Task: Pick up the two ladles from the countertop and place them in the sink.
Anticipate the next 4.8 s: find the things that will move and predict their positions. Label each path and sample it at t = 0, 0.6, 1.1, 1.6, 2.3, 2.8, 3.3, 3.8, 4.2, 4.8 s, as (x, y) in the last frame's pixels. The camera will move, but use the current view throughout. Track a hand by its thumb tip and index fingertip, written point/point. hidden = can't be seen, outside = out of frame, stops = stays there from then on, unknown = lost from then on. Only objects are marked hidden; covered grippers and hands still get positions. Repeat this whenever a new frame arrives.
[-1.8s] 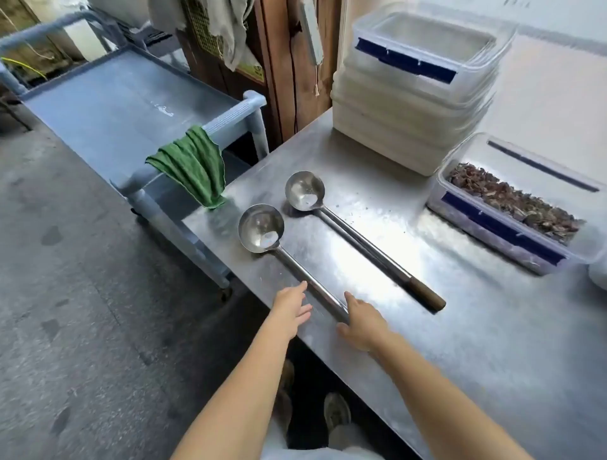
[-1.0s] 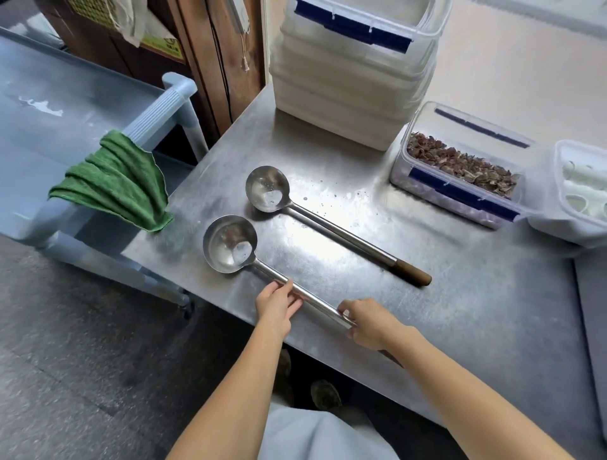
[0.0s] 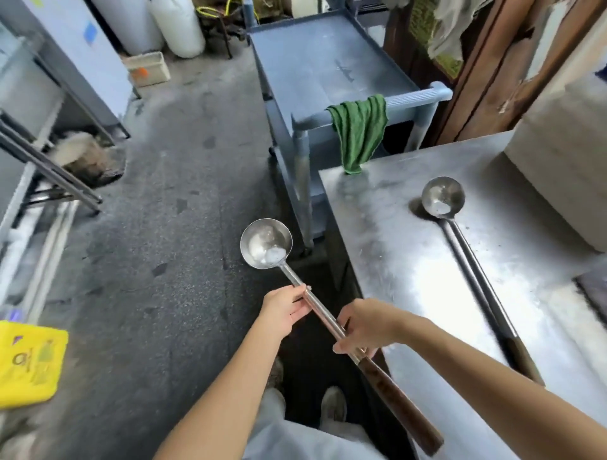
steel ladle with dark wooden handle: (318, 308) (130, 378) outside outside outside outside outside outside outside outside
left hand: (307, 289)/(310, 290) (139, 355)/(143, 354) outside outside outside outside outside outside outside outside
right hand: (335, 347)/(341, 335) (148, 398)/(172, 381) outside outside outside outside outside outside outside outside

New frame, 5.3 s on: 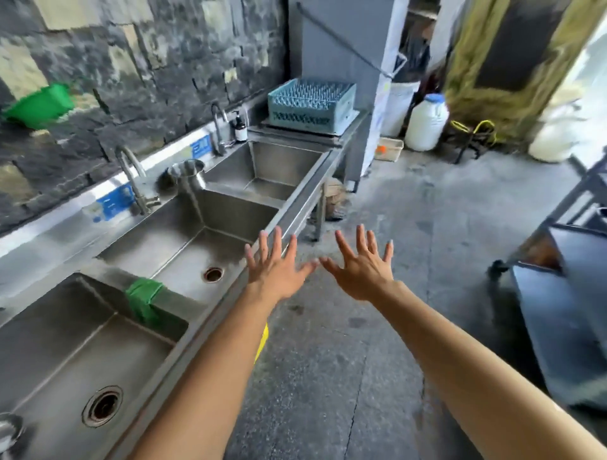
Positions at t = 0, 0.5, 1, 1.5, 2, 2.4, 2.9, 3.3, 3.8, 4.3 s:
left hand: (316, 261)/(292, 233) outside outside outside outside outside outside outside outside outside
right hand: (321, 255)/(337, 228) outside outside outside outside outside outside outside outside outside

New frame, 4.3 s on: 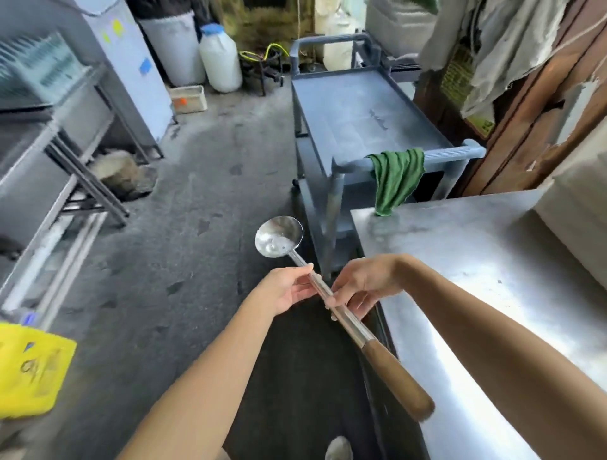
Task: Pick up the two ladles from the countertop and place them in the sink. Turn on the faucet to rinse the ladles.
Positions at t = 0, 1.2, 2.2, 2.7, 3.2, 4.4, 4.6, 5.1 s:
steel ladle with light wooden handle: (329, 298) outside outside outside outside outside outside outside
left hand: (314, 268)/(316, 272) outside outside outside outside outside outside outside
right hand: (328, 303)/(329, 310) outside outside outside outside outside outside outside

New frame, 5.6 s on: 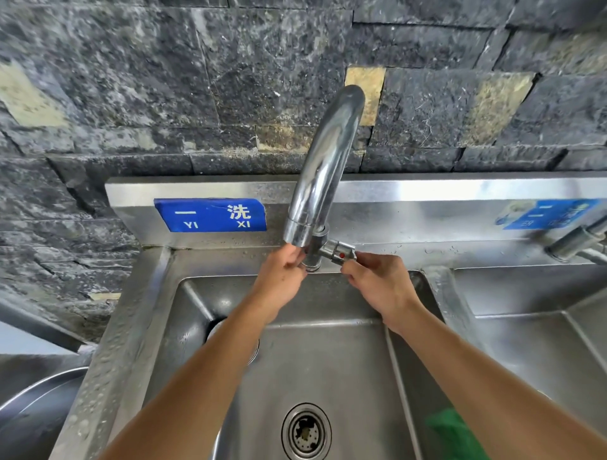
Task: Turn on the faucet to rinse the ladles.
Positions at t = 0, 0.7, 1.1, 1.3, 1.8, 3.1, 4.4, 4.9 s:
steel ladle with light wooden handle: (204, 417) (204, 417) (204, 417) (204, 417) outside outside hidden hidden
left hand: (301, 275)/(314, 245) (292, 276)/(300, 237) (250, 302)/(267, 302) (207, 399)/(214, 398) (197, 456)/outside outside outside outside
right hand: (345, 266)/(353, 282) (353, 271)/(358, 279) (343, 284)/(348, 282) (335, 357)/(340, 366) outside outside outside outside

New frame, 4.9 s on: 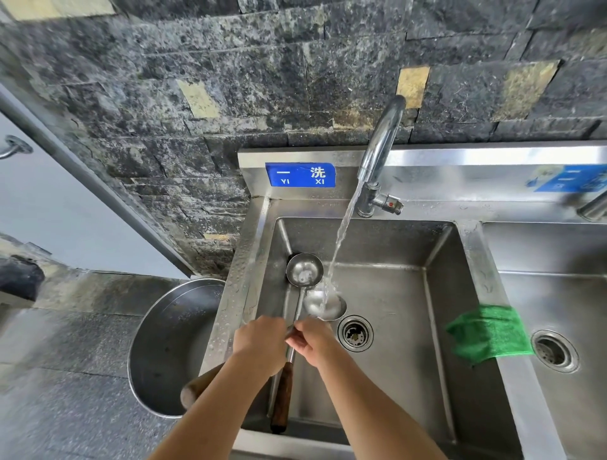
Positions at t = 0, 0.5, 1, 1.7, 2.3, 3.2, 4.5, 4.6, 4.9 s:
steel ladle with light wooden handle: (275, 340) (273, 350) (268, 363) (268, 356) (262, 334) (310, 297) (322, 264) (318, 266) (316, 276)
left hand: (269, 343)/(277, 334) (271, 360)/(266, 352) (260, 371)/(257, 373) (253, 365)/(256, 348) (239, 330)/(250, 316) (279, 312)/(285, 305) (275, 276)/(288, 272) (275, 280)/(287, 274) (262, 306)/(280, 288)
right hand: (293, 331)/(293, 326) (282, 334)/(287, 332) (273, 337)/(281, 339) (295, 339)/(296, 330) (287, 325)/(290, 309) (387, 318)/(386, 316) (389, 282)/(388, 252) (388, 275)/(385, 253) (408, 264)/(397, 260)

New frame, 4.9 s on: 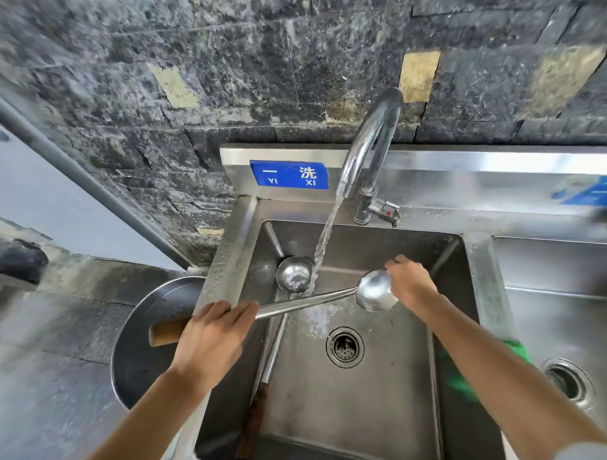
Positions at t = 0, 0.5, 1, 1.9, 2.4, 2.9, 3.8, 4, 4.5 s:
steel ladle with light wooden handle: (280, 308) (296, 301) (331, 285) (357, 283) (264, 331) (213, 390) (267, 400) (263, 400) (308, 385)
left hand: (227, 330)/(249, 310) (238, 353)/(247, 325) (262, 318)/(269, 301) (292, 307)/(292, 290) (259, 337)/(252, 330) (214, 392)/(196, 398) (259, 407)/(259, 449) (254, 399)/(254, 445) (302, 394)/(296, 404)
right hand: (405, 281)/(393, 275) (426, 266)/(412, 251) (472, 248)/(452, 233) (514, 246)/(488, 223) (394, 289)/(377, 277) (348, 330)/(353, 322) (389, 380)/(392, 375) (392, 381)/(395, 371) (315, 394)/(318, 412)

